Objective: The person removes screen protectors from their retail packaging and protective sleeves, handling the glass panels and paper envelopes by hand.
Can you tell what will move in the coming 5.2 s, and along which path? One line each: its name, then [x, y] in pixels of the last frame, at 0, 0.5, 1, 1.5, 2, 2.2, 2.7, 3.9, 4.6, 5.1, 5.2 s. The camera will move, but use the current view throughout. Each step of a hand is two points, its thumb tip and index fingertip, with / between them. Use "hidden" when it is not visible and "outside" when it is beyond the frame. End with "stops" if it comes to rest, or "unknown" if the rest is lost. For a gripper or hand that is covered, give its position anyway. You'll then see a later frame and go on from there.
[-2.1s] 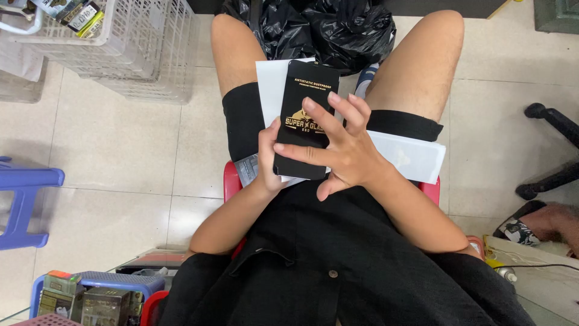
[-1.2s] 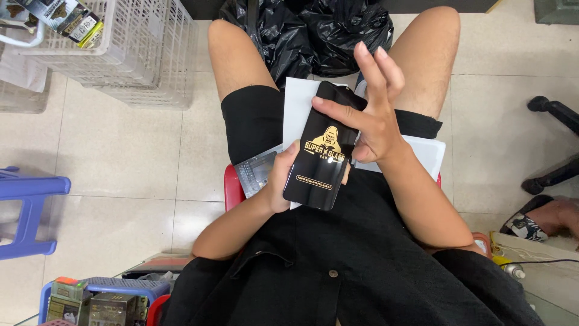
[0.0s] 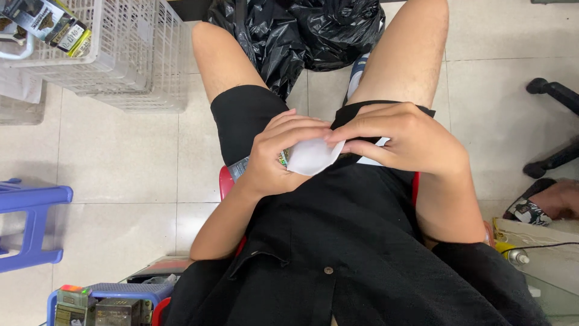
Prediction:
black glass screen protector with gold logo: [348, 149] [370, 137] [388, 117] [387, 113] [361, 124] [335, 127] [329, 130] hidden hidden hidden hidden
white paper sleeve: [313, 156] [303, 147] [304, 134] [305, 131] [307, 138] [301, 137] [305, 143] [305, 147] [378, 118] [371, 110] [364, 118]
silver retail box: [267, 166] [267, 166] [267, 166] [267, 166] [267, 166] [267, 166] [267, 166] [267, 166] [274, 163] [287, 140] [286, 137]
left hand: [321, 162]/[325, 133] [307, 135]/[310, 128] [308, 135]/[306, 130] [308, 133]/[306, 125] [315, 140]/[313, 133] [310, 138]/[307, 129] [314, 144]/[312, 134] [309, 142]/[308, 133] [311, 179]/[308, 135] [315, 147]/[294, 89] [314, 142]/[289, 83]
right hand: [345, 152]/[333, 139] [375, 131]/[376, 112] [456, 115]/[490, 91] [433, 93]/[469, 78] [388, 102]/[434, 92] [372, 128]/[400, 102] [339, 140]/[365, 112] [312, 159]/[319, 135] [397, 106]/[409, 96] [404, 108]/[435, 108] [399, 115]/[434, 118]

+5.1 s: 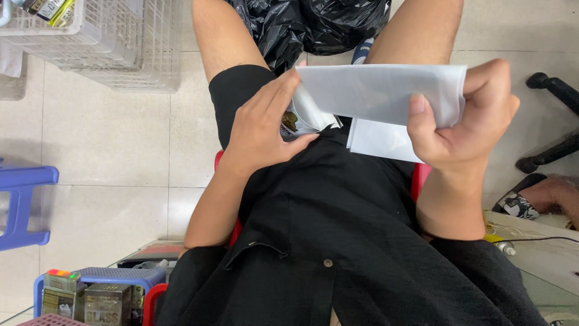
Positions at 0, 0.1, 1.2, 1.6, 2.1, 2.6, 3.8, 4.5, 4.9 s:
white paper sleeve: [380, 94] [371, 102] hidden hidden hidden hidden hidden hidden hidden
silver retail box: [291, 125] [290, 122] [290, 133] [276, 138] [264, 152] stops
white paper sleeve: [386, 141] [386, 141] [391, 133] [421, 126] [337, 176] [330, 142] [335, 155] [339, 157] [328, 146]
left hand: [317, 133]/[297, 69] [316, 127]/[293, 62] [311, 157]/[317, 78] [312, 148]/[299, 89] [341, 208]/[369, 160] [337, 168]/[347, 157] [328, 172]/[354, 148] [331, 174]/[360, 149] [334, 158]/[351, 143]
right hand: [415, 93]/[450, 93] [410, 100]/[447, 105] [399, 137]/[424, 94] [446, 120]/[468, 97] [350, 159]/[358, 145] [358, 135]/[368, 117] [370, 143]/[369, 130] [373, 139]/[369, 131] [444, 117]/[445, 113]

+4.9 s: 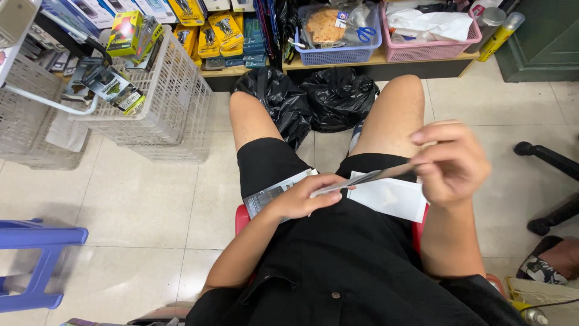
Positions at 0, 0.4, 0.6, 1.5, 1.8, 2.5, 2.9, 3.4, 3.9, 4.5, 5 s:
black glass screen protector with gold logo: [385, 173] [389, 217] [350, 191] [294, 163] [289, 161] [296, 160] [309, 175] [316, 179] [349, 185] [405, 155] [365, 149]
white paper sleeve: [333, 187] [331, 176] [327, 189] [264, 142] [262, 144] [271, 144] [289, 148] [299, 152] [322, 187] [314, 171] [313, 179]
left hand: [339, 200]/[354, 189] [324, 183]/[353, 179] [320, 213]/[363, 182] [265, 159]/[308, 158] [261, 154]/[299, 136] [271, 156]/[302, 154] [283, 160]/[321, 172] [294, 165]/[331, 184] [319, 181]/[326, 164] [304, 169]/[302, 163] [307, 174]/[303, 160]
right hand: [415, 157]/[417, 156] [424, 176]/[418, 170] [367, 166]/[370, 164] [311, 222]/[298, 190] [287, 243]/[269, 214] [315, 223]/[278, 188] [331, 188]/[297, 157] [351, 148]/[316, 121] [356, 171]/[346, 158] [462, 165]/[488, 138] [408, 130]/[435, 116]

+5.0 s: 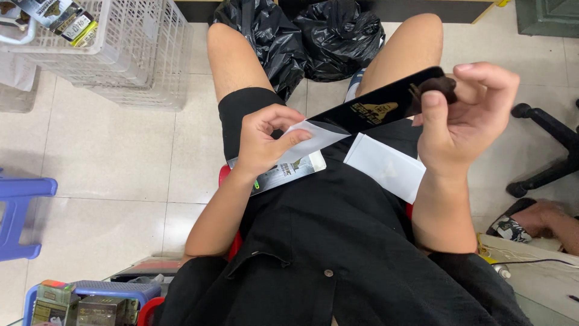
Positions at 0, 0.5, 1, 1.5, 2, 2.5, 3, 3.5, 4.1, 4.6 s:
silver retail box: [280, 171] [280, 171] [280, 171] [280, 171] [278, 158] [299, 128] [299, 127] [309, 131] [277, 155] [269, 159]
black glass screen protector with gold logo: [375, 109] [341, 123] [318, 121] hidden hidden hidden hidden hidden hidden hidden
white paper sleeve: [312, 141] [313, 142] [307, 139] [311, 141] [371, 108] [379, 98] [362, 110] hidden hidden hidden
left hand: [305, 135]/[301, 118] [311, 133]/[309, 124] [304, 129]/[302, 119] [313, 134]/[311, 123] [305, 176]/[307, 130] [309, 145]/[306, 90] [310, 137]/[297, 80] [321, 151]/[315, 86] [293, 171]/[303, 110] [321, 146]/[317, 112]
right hand: [431, 87]/[467, 72] [365, 137]/[382, 111] [332, 137]/[334, 123] [320, 154]/[320, 114] [382, 106]/[393, 99] [408, 95]/[435, 89] [391, 110]/[418, 102] [400, 109]/[397, 76] [383, 165]/[394, 148] [398, 145]/[403, 143]

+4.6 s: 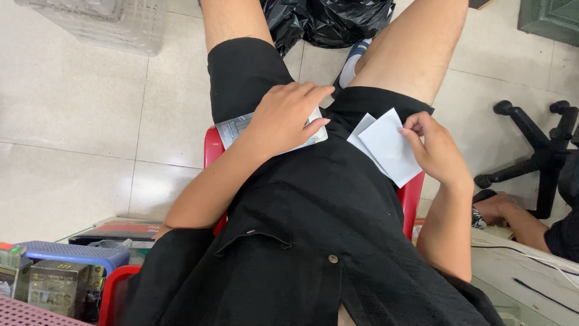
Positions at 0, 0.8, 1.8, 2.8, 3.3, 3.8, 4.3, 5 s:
black glass screen protector with gold logo: hidden hidden hidden hidden [429, 159] [350, 156] [301, 90] [308, 105]
white paper sleeve: [394, 147] [379, 137] [359, 168] [357, 154] [351, 133] [332, 146] [268, 62] [280, 72]
left hand: [324, 124]/[325, 86] [350, 146]/[352, 135] [336, 190]/[364, 170] [342, 170]/[364, 136] [340, 132]/[350, 109] [322, 175]/[372, 132] [251, 75]/[323, 75] [271, 85]/[322, 88]
right hand: [402, 132]/[408, 129] [378, 124]/[384, 97] [361, 163]/[371, 148] [374, 153]/[377, 139] [491, 168]/[495, 149] [380, 117]/[382, 113] [278, 196]/[265, 168] [298, 191]/[270, 140]

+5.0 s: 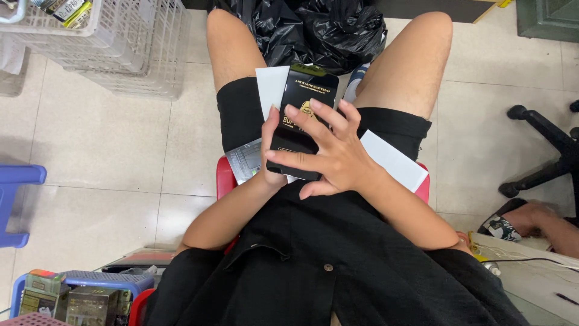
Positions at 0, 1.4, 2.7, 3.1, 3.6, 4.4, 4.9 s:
black glass screen protector with gold logo: [303, 122] [332, 151] [415, 107] [402, 104] [392, 106] [353, 113] [354, 113]
white paper sleeve: [272, 95] [308, 125] [324, 138] [321, 133] [315, 140] [318, 142] [321, 135]
left hand: [270, 108]/[315, 107] [305, 137]/[340, 165] [323, 132]/[315, 106] [318, 128]/[311, 100] [316, 125]/[311, 95] [318, 125]/[315, 115] [324, 131]/[323, 121]
right hand: [297, 200]/[270, 156] [389, 110]/[346, 92] [474, 99]/[497, 87] [457, 90]/[477, 85] [440, 88]/[459, 82] [385, 101]/[408, 87] [392, 108]/[414, 94]

